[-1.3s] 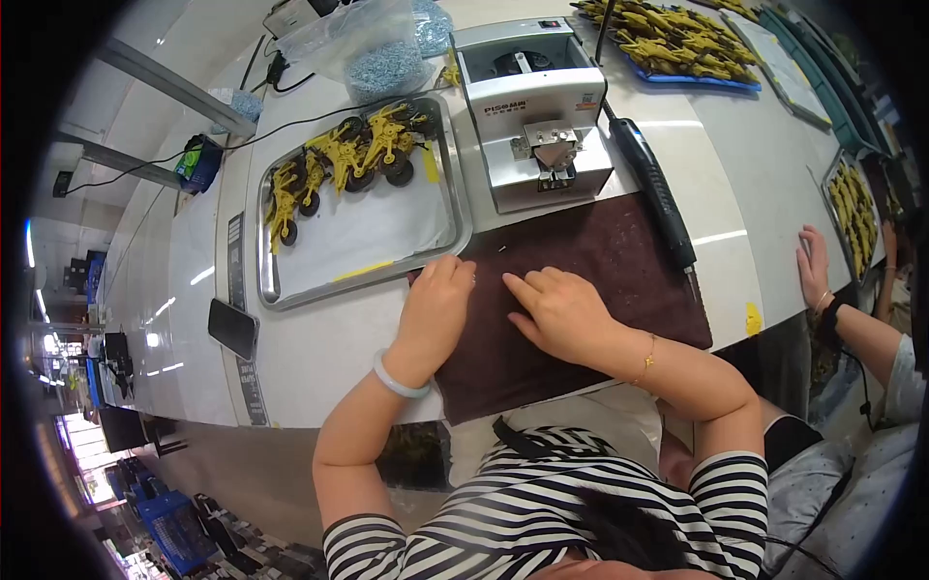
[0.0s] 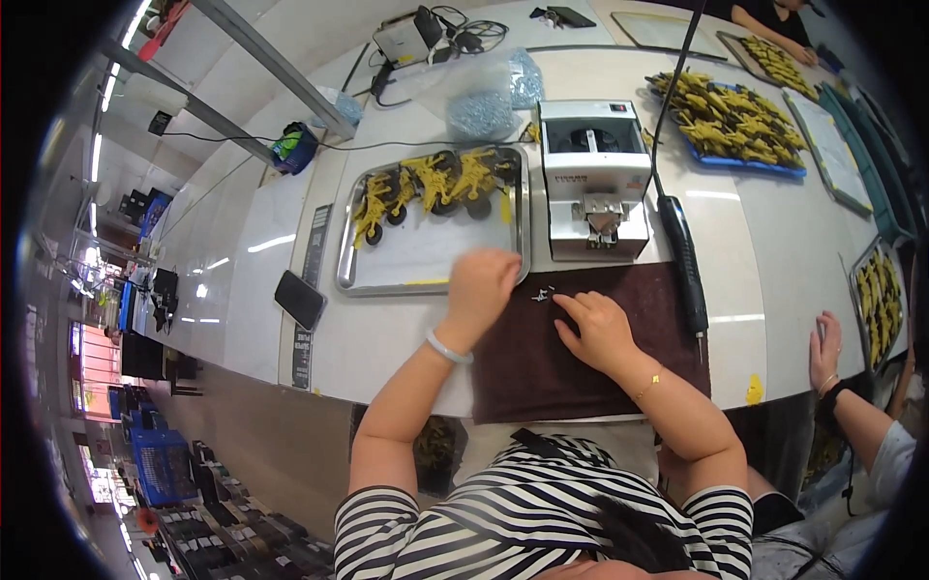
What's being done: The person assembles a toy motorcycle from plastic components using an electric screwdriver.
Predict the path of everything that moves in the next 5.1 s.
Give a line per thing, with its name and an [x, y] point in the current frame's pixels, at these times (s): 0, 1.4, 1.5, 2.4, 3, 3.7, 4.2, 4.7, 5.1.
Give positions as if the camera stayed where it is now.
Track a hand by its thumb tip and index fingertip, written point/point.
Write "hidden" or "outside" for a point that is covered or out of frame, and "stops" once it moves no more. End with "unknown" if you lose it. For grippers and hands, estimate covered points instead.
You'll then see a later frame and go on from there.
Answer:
black electric screwdriver: [682, 264] [690, 250] [706, 241] [679, 203] [665, 130] [647, 133] [615, 134] [669, 267] [658, 265]
yellow toy motorcycle: [473, 175] [596, 330] [597, 331] [586, 339] [586, 339] [589, 331] stops
left hand: [515, 270]/[514, 262] [577, 355]/[579, 330] [577, 355]/[579, 330] [597, 176]/[574, 149] [576, 207]/[565, 179] [594, 349]/[592, 319] [596, 354]/[592, 324] stops
right hand: [562, 325]/[560, 301] [682, 255]/[690, 242] [698, 240]/[687, 231] [701, 183]/[656, 166] [661, 131]/[659, 109] [641, 126]/[650, 108] [594, 144]/[610, 115] [670, 307]/[667, 215] unknown

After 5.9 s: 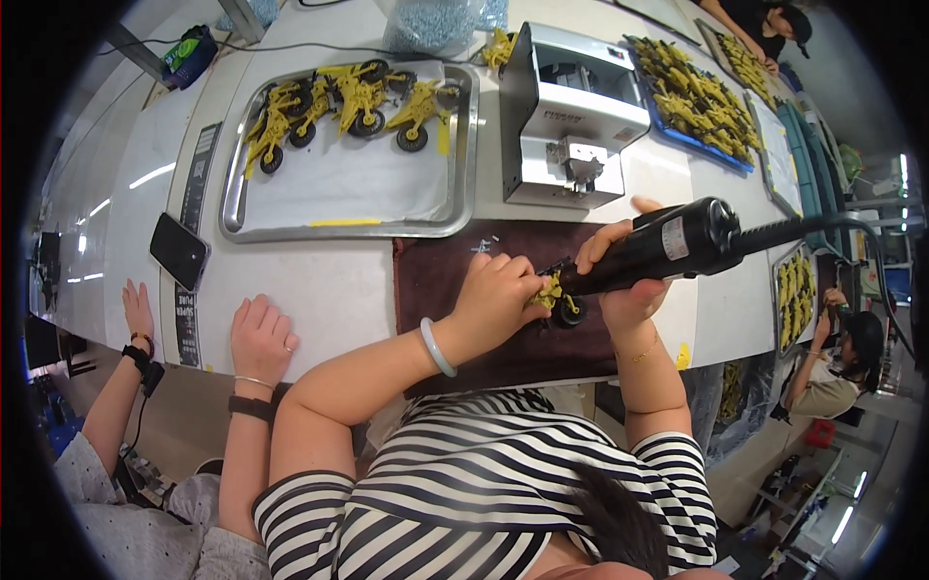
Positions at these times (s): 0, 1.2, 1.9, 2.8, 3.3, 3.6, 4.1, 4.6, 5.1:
black electric screwdriver: [649, 248] [692, 126] [693, 311] [747, 202] [693, 143] [662, 297] [641, 318] [667, 269] [689, 120]
right hand: [670, 298]/[646, 193] [705, 146]/[686, 83] [702, 365]/[700, 252] [775, 251]/[744, 136] [724, 177]/[688, 97] [695, 354]/[671, 222] [651, 382]/[640, 260] [701, 332]/[683, 196] [708, 147]/[688, 72]

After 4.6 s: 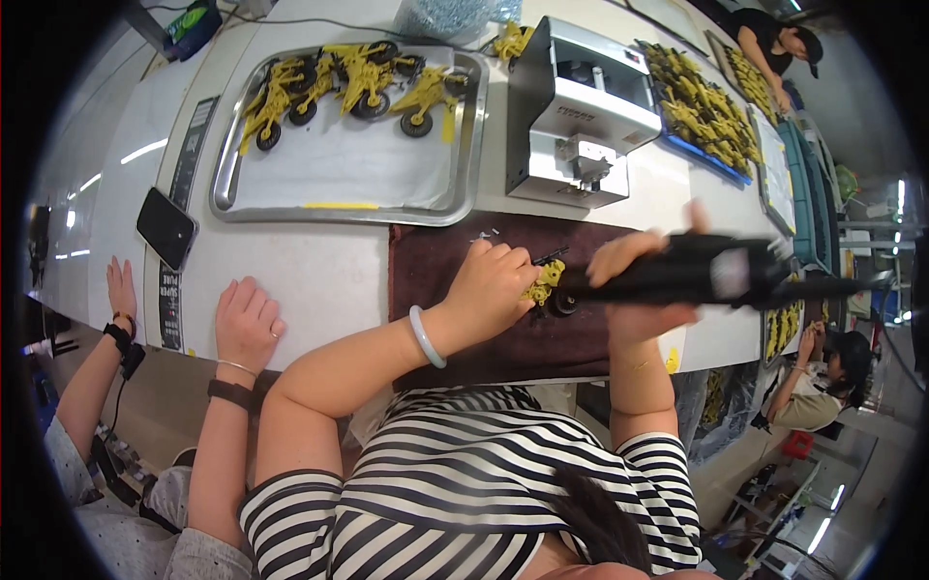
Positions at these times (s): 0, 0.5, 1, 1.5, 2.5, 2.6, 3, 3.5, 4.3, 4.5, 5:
black electric screwdriver: [675, 273] [707, 129] [651, 307] [616, 318] [700, 133] [695, 165] [709, 279] [706, 307] [730, 298] [700, 269] [642, 230]
yellow toy motorcycle: [543, 284] [553, 278] [547, 273] [550, 272] [555, 278] [555, 277] [553, 277] [561, 276] [569, 281] [551, 277] [537, 275]
left hand: [528, 303]/[537, 277] [524, 302]/[537, 267] [518, 303]/[534, 268] [521, 290]/[535, 268] [521, 300]/[534, 246] [523, 300]/[535, 246] [554, 298]/[535, 278] [548, 294]/[542, 286] [557, 318]/[559, 279] [567, 324]/[577, 292] [559, 306]/[560, 280]
right hand: [707, 337]/[694, 203] [727, 158]/[709, 83] [668, 372]/[658, 224] [599, 387]/[591, 257] [730, 162]/[704, 89] [728, 203]/[696, 116] [761, 343]/[741, 211] [755, 382]/[752, 239] [759, 364]/[756, 238] [726, 330]/[711, 203] [650, 284]/[631, 168]

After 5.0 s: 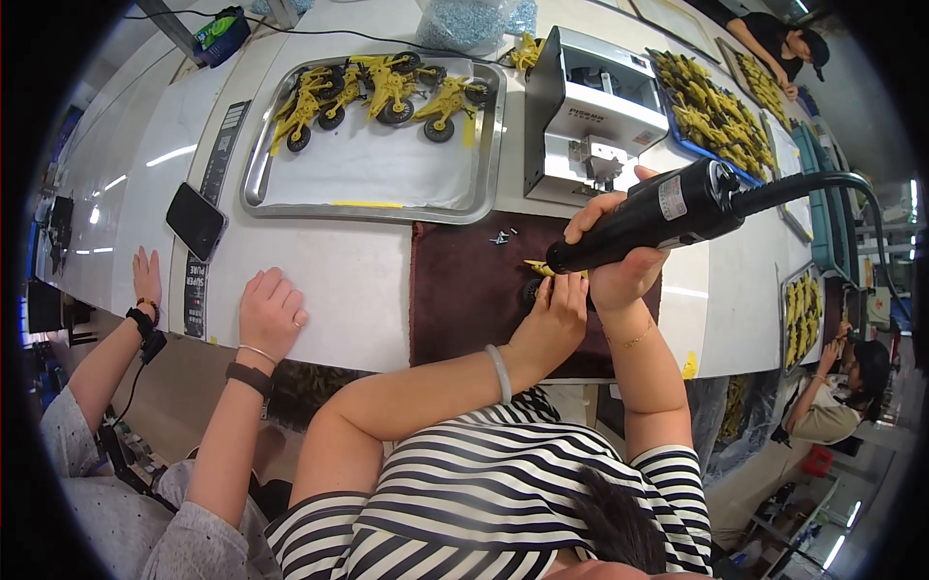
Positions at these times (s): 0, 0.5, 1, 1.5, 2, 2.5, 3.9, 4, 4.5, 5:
black electric screwdriver: [646, 219] [625, 216] [591, 216] [762, 290] [671, 251] [667, 251] [646, 233] stops
yellow toy motorcycle: [553, 277] [539, 281] [530, 271] [566, 275] [519, 217] [458, 194] [418, 194] [415, 192] [455, 237] [519, 244]
left hand: [575, 308]/[576, 283] [574, 309]/[574, 283] [566, 305]/[568, 277] [574, 299]/[578, 280] [513, 235]/[523, 185] [441, 202]/[451, 153] [413, 203]/[411, 163] [412, 203]/[412, 162] [465, 248]/[463, 217] [493, 254]/[490, 197]
right hand: [652, 264]/[634, 163] [623, 265]/[595, 186] [600, 271]/[550, 182] [787, 322]/[773, 236] [703, 236]/[672, 221] [695, 234]/[667, 223] [520, 287]/[523, 233] [522, 281]/[525, 231] [538, 260]/[516, 238] [521, 276]/[514, 232]

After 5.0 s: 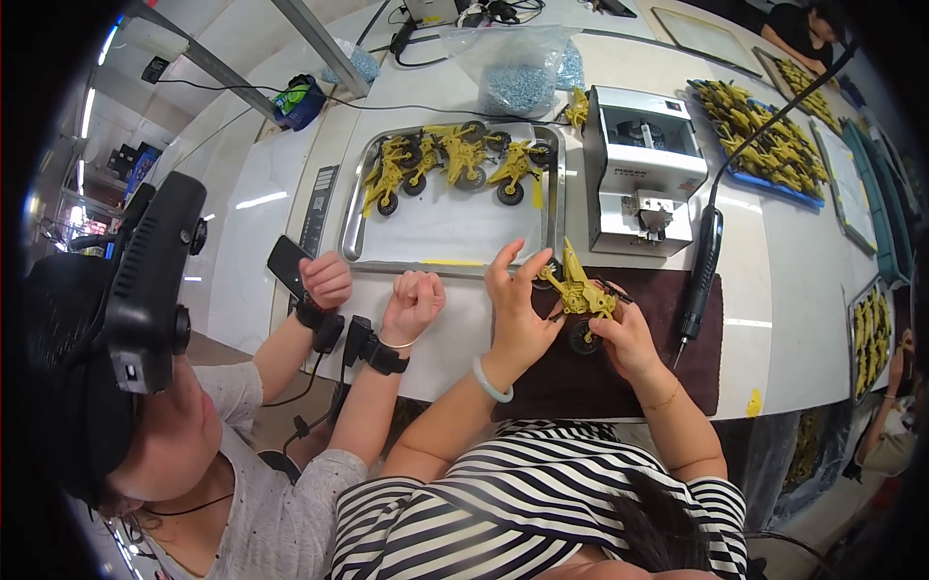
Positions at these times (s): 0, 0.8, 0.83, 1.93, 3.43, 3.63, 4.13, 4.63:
yellow toy motorcycle: [584, 296] [596, 297] [596, 296] [541, 269] [534, 268] stops
yellow toy motorcycle: [578, 110] [578, 110] [578, 110] [578, 110] [578, 110] [578, 110] [578, 110] [621, 56]
left hand: [562, 305]/[553, 257] [584, 329]/[567, 266] [584, 329]/[566, 265] [548, 284]/[556, 258] [541, 285]/[547, 257] stops
right hand: [587, 324]/[581, 284] [603, 321]/[606, 287] [602, 322]/[606, 287] [587, 358]/[589, 340] [646, 100]/[638, 89] [633, 124]/[627, 120] [606, 116]/[596, 100] [630, 74]/[625, 75]

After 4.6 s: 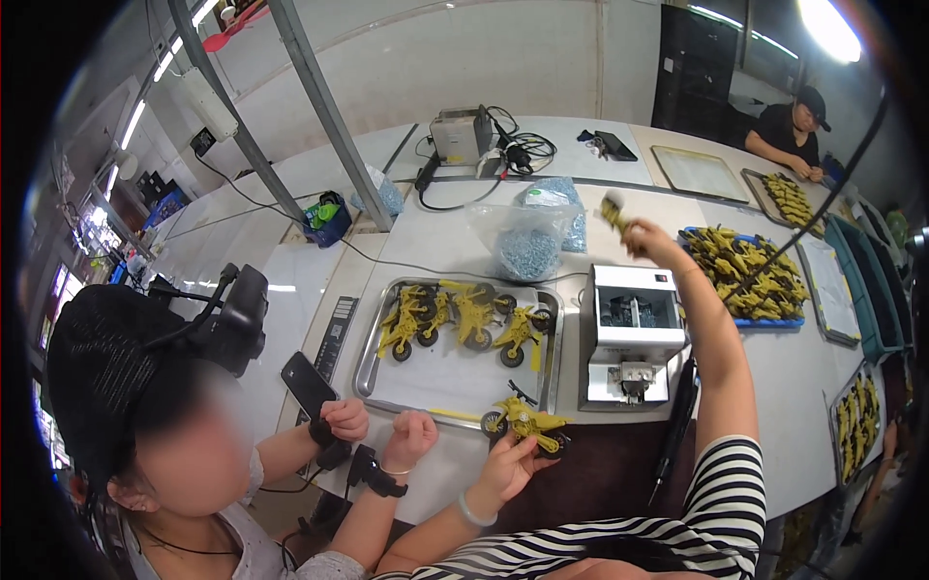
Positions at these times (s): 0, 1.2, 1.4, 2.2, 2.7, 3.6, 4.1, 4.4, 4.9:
yellow toy motorcycle: [525, 422] [512, 466] [514, 467] [511, 438] [513, 437] [501, 431] [487, 427] [497, 430] [506, 440]
yellow toy motorcycle: [620, 222] [595, 440] [570, 460] [554, 439] [553, 437] [552, 428] [531, 416] [537, 418] [538, 431]
left hand: [530, 438]/[541, 414] [507, 480]/[537, 468] [512, 486]/[538, 472] [517, 448]/[515, 418] [518, 447]/[516, 415] [503, 437]/[510, 415] [485, 431]/[506, 424] [493, 435]/[515, 426] [497, 444]/[520, 428]
right hand: [627, 233]/[623, 232] [621, 409]/[599, 434] [586, 443]/[586, 475] [546, 515]/[590, 491] [540, 517]/[584, 490] [676, 294]/[670, 284] [671, 259]/[673, 259] [612, 351]/[573, 334] [562, 427]/[525, 412]

